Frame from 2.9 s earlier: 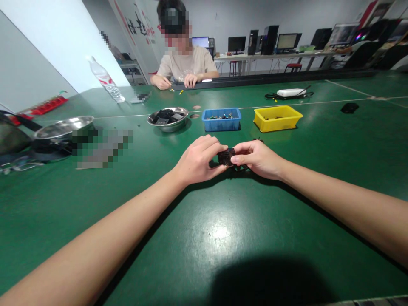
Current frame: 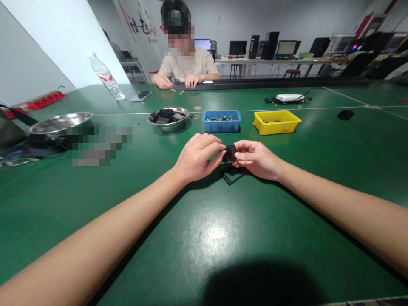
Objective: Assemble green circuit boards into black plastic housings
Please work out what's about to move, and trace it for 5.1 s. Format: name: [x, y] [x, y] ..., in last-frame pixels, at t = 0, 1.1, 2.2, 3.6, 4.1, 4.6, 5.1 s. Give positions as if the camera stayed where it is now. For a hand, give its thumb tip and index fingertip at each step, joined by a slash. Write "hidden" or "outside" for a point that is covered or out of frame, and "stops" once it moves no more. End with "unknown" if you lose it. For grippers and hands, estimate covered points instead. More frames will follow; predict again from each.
black plastic housing: [229, 153] [231, 148] [232, 154] [223, 145] [215, 149] [220, 149] [221, 150]
left hand: [224, 152]/[224, 152] [222, 153]/[223, 153] [227, 158]/[229, 148] [218, 154]/[225, 134] [214, 154]/[220, 141] [219, 154]/[219, 147] [219, 156]/[220, 148]
right hand: [235, 157]/[234, 151] [236, 150]/[235, 146] [235, 158]/[227, 144] [235, 145]/[238, 148] [236, 145]/[240, 145] [234, 145]/[239, 147] [231, 149]/[237, 151]

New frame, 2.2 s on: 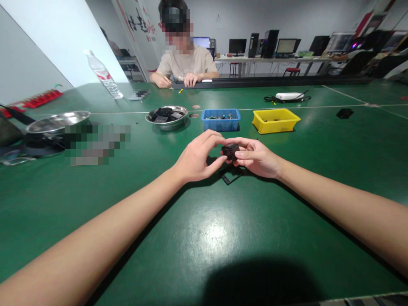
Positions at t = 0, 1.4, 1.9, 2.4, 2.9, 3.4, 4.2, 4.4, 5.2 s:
black plastic housing: [231, 153] [222, 144] [214, 148] [219, 148] [220, 149] [222, 152] stops
green circuit board: hidden [234, 148] [234, 147] [233, 148] [228, 152] [228, 153] [230, 156] [230, 157] [222, 153]
left hand: [226, 157]/[228, 147] [217, 152]/[224, 132] [213, 152]/[219, 140] [218, 153]/[218, 146] [218, 155]/[219, 147] [221, 157]/[224, 149] [226, 162]/[227, 150] [228, 163]/[229, 150] [226, 160]/[225, 151]
right hand: [234, 157]/[226, 143] [234, 144]/[237, 147] [235, 144]/[239, 144] [233, 144]/[238, 145] [229, 148]/[236, 150] [226, 149]/[233, 151] [225, 150]/[234, 153] [225, 152]/[233, 154] [231, 152]/[229, 153]

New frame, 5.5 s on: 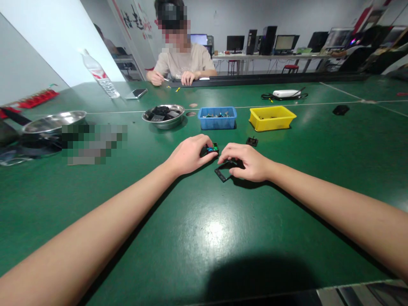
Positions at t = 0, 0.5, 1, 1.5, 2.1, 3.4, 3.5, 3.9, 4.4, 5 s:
black plastic housing: [212, 151] [211, 149] [224, 156] [226, 155] [223, 155] stops
green circuit board: [212, 150] [212, 148] [226, 153] [227, 154] [223, 154] stops
black rectangular plastic frame: [228, 171] [226, 165] [229, 152] [229, 153] [224, 152] stops
left hand: [217, 153]/[211, 150] [215, 155]/[213, 145] [228, 167]/[225, 142] [224, 162]/[223, 148] [221, 161]/[220, 150] stops
right hand: [230, 172]/[219, 168] [226, 168]/[220, 166] [228, 148]/[221, 150] [227, 146]/[221, 145] [226, 163]/[221, 149] [228, 161]/[221, 148] [228, 161]/[221, 149] [228, 161]/[221, 151] [228, 161]/[221, 151] [228, 160]/[221, 148]

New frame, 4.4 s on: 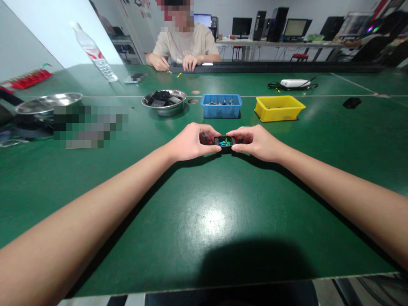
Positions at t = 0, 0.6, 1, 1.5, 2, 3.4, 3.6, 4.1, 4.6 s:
right hand: [231, 150]/[223, 140] [230, 149]/[224, 137] [230, 149]/[224, 139] [231, 151]/[224, 140] [230, 151]/[224, 139] [231, 157]/[227, 140] [231, 160]/[232, 144] [232, 160]/[232, 144] [231, 160]/[231, 141]

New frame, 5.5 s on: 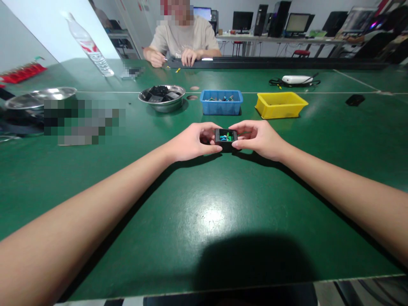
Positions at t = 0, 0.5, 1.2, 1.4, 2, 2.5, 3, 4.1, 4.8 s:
left hand: [224, 152]/[224, 139] [225, 152]/[221, 143] [225, 147]/[223, 137] [225, 135]/[219, 140] [224, 137]/[219, 144] [225, 139]/[220, 143] [225, 142]/[220, 142] [232, 145]/[229, 137] [224, 133]/[223, 133]
right hand: [231, 149]/[229, 133] [229, 142]/[227, 135] [230, 152]/[227, 137] [230, 151]/[226, 136] [230, 151]/[226, 139] [231, 151]/[225, 140] [230, 153]/[226, 141] [231, 150]/[230, 135] [226, 142]/[227, 126]

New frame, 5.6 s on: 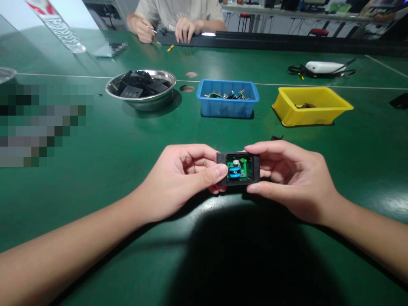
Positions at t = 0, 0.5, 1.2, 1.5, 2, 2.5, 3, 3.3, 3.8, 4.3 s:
left hand: [239, 173]/[228, 172] [240, 172]/[222, 175] [232, 166]/[223, 182] [233, 165]/[224, 184] [234, 164]/[227, 182] [236, 166]/[227, 176] [241, 176]/[229, 174] [243, 177]/[229, 179] [237, 195]/[237, 150] [235, 200]/[237, 173]
right hand: [247, 192]/[243, 154] [248, 193]/[241, 152] [248, 196]/[244, 154] [249, 198]/[251, 157] [248, 199]/[251, 160] [247, 195]/[254, 157] [254, 168]/[254, 156] [252, 170]/[253, 157] [248, 164]/[249, 155] [247, 170]/[246, 159]

